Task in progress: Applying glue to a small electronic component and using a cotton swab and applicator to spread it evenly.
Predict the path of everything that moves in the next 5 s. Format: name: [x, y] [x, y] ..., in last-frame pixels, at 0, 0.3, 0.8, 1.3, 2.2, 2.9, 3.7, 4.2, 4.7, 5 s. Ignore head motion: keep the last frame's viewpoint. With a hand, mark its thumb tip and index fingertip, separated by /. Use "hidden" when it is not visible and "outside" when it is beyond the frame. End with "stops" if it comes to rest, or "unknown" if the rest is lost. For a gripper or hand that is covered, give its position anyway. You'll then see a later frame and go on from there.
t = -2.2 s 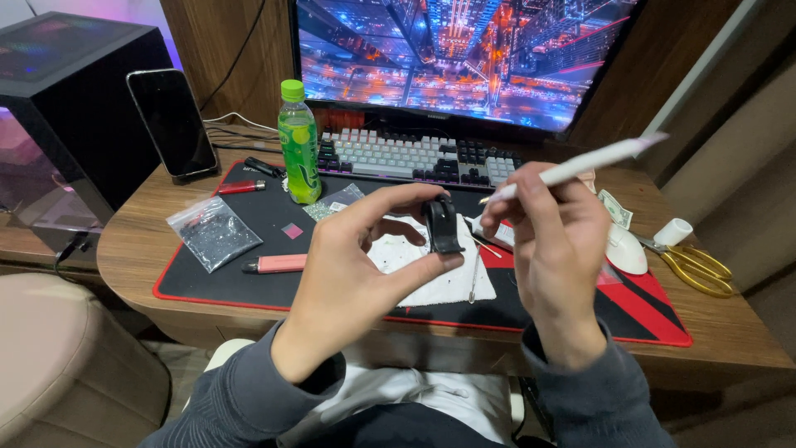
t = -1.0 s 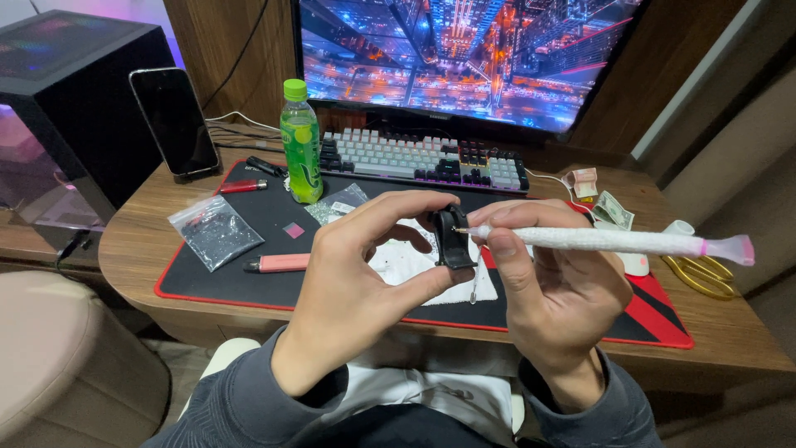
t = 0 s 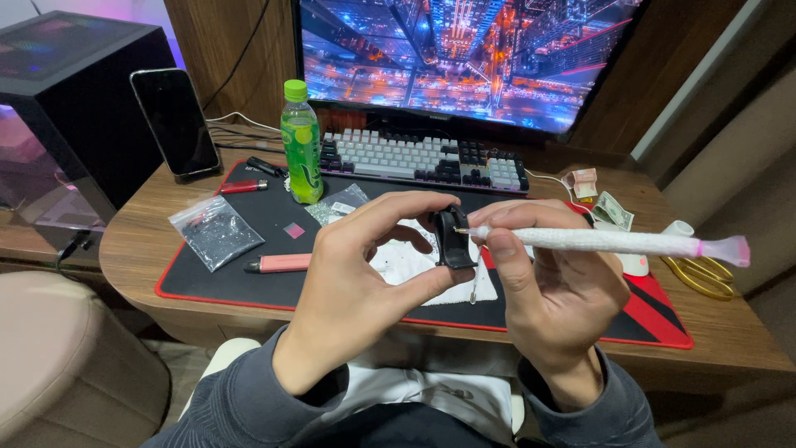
small black plastic clip: [453, 236] [452, 237] [451, 238] [453, 238] [457, 241] [456, 241] [457, 242] [471, 265] [462, 248] [420, 207]
white applicator pen with pink end: [602, 240] [603, 250] [599, 254] [601, 253] [611, 254] [609, 254] [618, 251] [638, 226] [592, 186] [503, 188]
left hand: [458, 270]/[452, 204] [457, 269]/[452, 204] [459, 269]/[452, 204] [456, 271]/[451, 206] [465, 279]/[456, 207] [466, 279]/[455, 207] [468, 279]/[456, 207] [464, 303]/[464, 226] [468, 283]/[458, 209] [428, 234]/[419, 181]
right hand: [501, 228]/[499, 224] [496, 231]/[499, 230] [495, 234]/[496, 232] [497, 236]/[499, 233] [499, 234]/[503, 228] [499, 234]/[502, 230] [507, 232]/[510, 228] [568, 234]/[546, 227] [555, 194]/[534, 194] [471, 198]/[467, 197]

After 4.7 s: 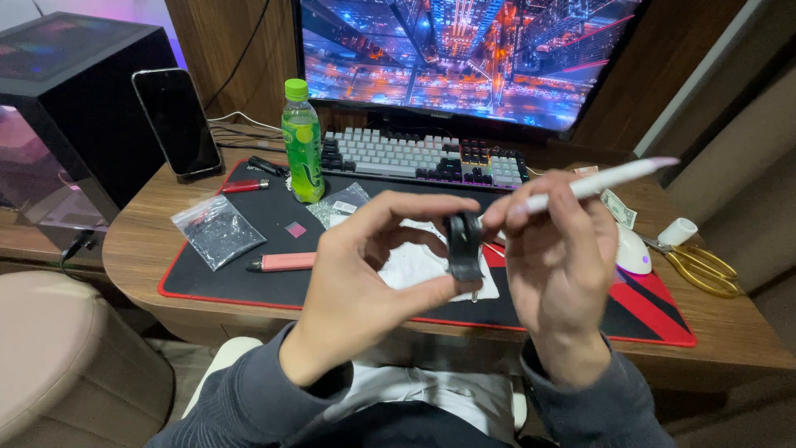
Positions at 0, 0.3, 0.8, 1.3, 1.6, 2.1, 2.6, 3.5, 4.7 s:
small black plastic clip: [464, 246] [422, 206] [420, 203] [421, 205] [422, 207] [424, 208] [425, 209] [425, 212] [450, 230]
white applicator pen with pink end: [595, 183] [505, 186] [471, 204] [467, 205] [462, 206] [460, 207] [466, 203] [472, 200] [591, 217]
left hand: [470, 281]/[460, 207] [429, 233]/[420, 179] [426, 230]/[415, 179] [427, 232]/[418, 182] [429, 233]/[420, 185] [431, 235]/[422, 186] [431, 236]/[422, 185] [436, 237]/[423, 186] [447, 259]/[447, 197]
right hand: [558, 192]/[536, 192] [473, 197]/[469, 195] [447, 219]/[446, 223] [447, 223]/[443, 223] [443, 229]/[437, 225] [442, 231]/[440, 234] [446, 226]/[440, 223] [448, 215]/[448, 216] [501, 219]/[499, 219]

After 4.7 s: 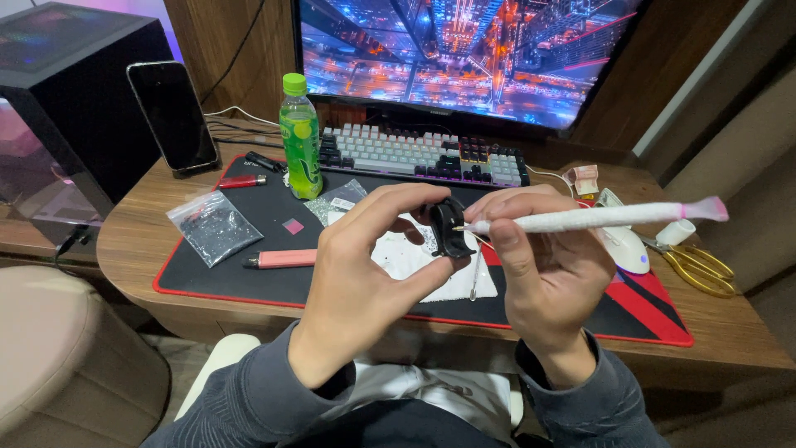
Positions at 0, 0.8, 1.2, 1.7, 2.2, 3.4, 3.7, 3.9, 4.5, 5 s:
white applicator pen with pink end: [592, 218] [592, 235] [590, 240] [588, 240] [592, 233] [598, 249] [597, 249] [598, 249] stops
right hand: [501, 219]/[499, 219] [498, 225]/[498, 225] [494, 229]/[491, 229] [491, 229]/[491, 227] [501, 221]/[496, 225] [499, 233]/[498, 233] [498, 235]/[497, 235] [498, 233]/[496, 235] [505, 232]/[502, 233] [503, 230]/[502, 232]

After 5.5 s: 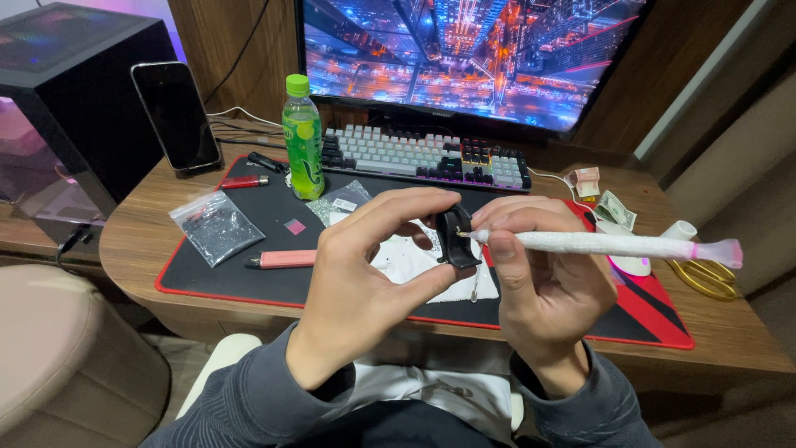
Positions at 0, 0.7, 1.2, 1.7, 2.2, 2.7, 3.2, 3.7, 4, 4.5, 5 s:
small black plastic clip: [456, 235] [456, 235] [457, 237] [457, 238] [457, 237] [457, 238] [459, 236] [433, 208] [411, 189] [415, 192] [416, 195]
white applicator pen with pink end: [601, 244] [602, 245] [601, 252] [600, 250] [603, 250] [602, 248] [614, 227] [611, 175] [498, 183] [469, 205] [468, 204]
left hand: [459, 264]/[454, 203] [463, 269]/[454, 203] [459, 266]/[456, 203] [458, 266]/[455, 203] [460, 267]/[456, 202] [455, 266]/[456, 203] [472, 278]/[459, 203] [444, 243]/[438, 177] [421, 216]/[412, 163] [422, 216]/[418, 167] [425, 218]/[420, 170]
right hand: [501, 230]/[501, 232] [505, 231]/[504, 233] [500, 236]/[499, 235] [501, 235]/[501, 233] [505, 234]/[502, 236] [503, 232]/[502, 234] [529, 222]/[522, 224] [561, 173]/[540, 185] [464, 194]/[462, 196] [446, 219]/[447, 224] [441, 221]/[442, 221]

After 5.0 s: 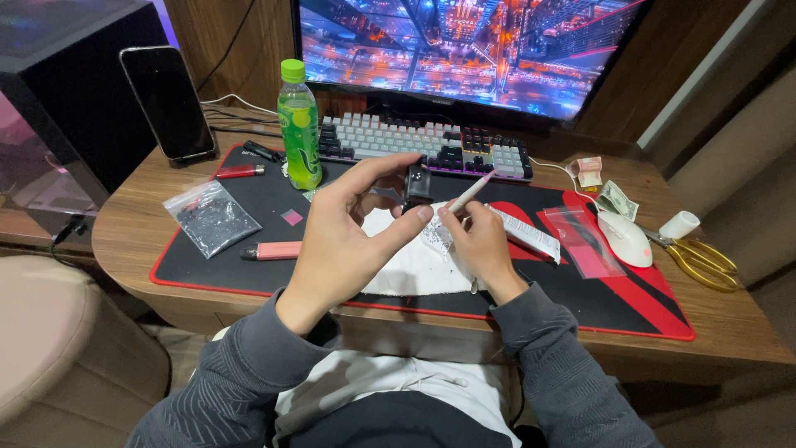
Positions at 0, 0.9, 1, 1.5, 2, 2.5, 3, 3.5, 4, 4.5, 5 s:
small black plastic clip: [418, 184] [420, 187] [422, 188] [423, 190] [423, 191] [424, 192] [426, 195] [433, 201] [463, 225] [470, 237] [469, 237]
white applicator pen with pink end: [469, 194] [461, 195] [464, 192] [460, 196] [470, 194] [468, 195] [468, 194] [527, 159] [615, 181] [635, 209] [635, 213]
left hand: [427, 209]/[422, 158] [430, 211]/[424, 162] [431, 212]/[425, 162] [432, 214]/[426, 164] [431, 215]/[425, 165] [432, 216]/[426, 167] [434, 218]/[428, 168] [438, 228]/[437, 176] [467, 261]/[466, 191] [468, 267]/[473, 198] [468, 267]/[472, 196]
right hand: [442, 211]/[442, 211] [439, 214]/[440, 220] [441, 213]/[440, 219] [439, 217]/[440, 224] [446, 207]/[450, 219] [445, 209]/[450, 224] [446, 209]/[451, 224] [492, 166]/[487, 170] [537, 187]/[521, 201] [533, 207]/[528, 209] [529, 210]/[530, 210]

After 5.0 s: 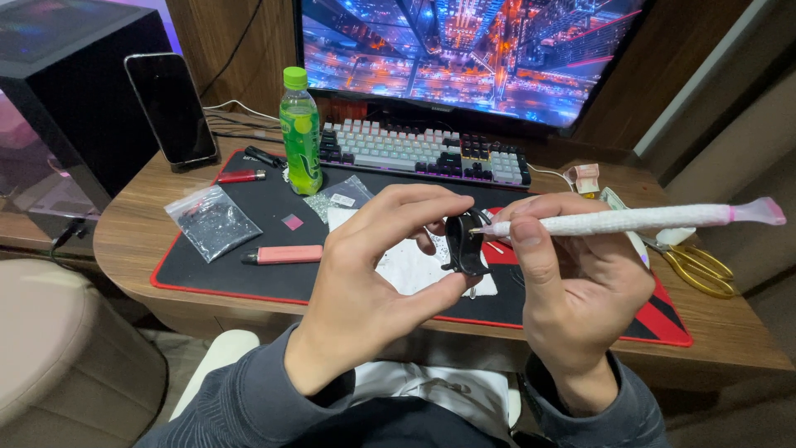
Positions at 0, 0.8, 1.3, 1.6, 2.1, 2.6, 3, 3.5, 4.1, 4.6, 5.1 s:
small black plastic clip: [466, 243] [466, 242] [465, 242] [465, 243] [466, 242] [465, 242] [465, 242] [465, 241] [467, 240] [449, 219] [423, 196]
white applicator pen with pink end: [628, 220] [624, 221] [627, 222] [629, 224] [623, 223] [625, 224] [622, 222] [625, 219] [630, 221] [631, 184] [476, 201]
left hand: [465, 272]/[469, 203] [459, 270]/[469, 204] [460, 271]/[469, 203] [469, 270]/[469, 203] [465, 270]/[469, 203] [466, 271]/[469, 202] [461, 270]/[467, 203] [470, 273]/[469, 201] [465, 271]/[470, 201] [442, 250]/[454, 184] [422, 227]/[426, 162]
right hand: [524, 217]/[525, 217] [520, 216]/[521, 217] [525, 215]/[526, 215] [528, 214]/[526, 216] [522, 217]/[523, 218] [527, 217]/[523, 217] [522, 214]/[522, 216] [531, 214]/[528, 216] [536, 220]/[530, 223] [550, 176]/[540, 192] [452, 213]/[450, 214]

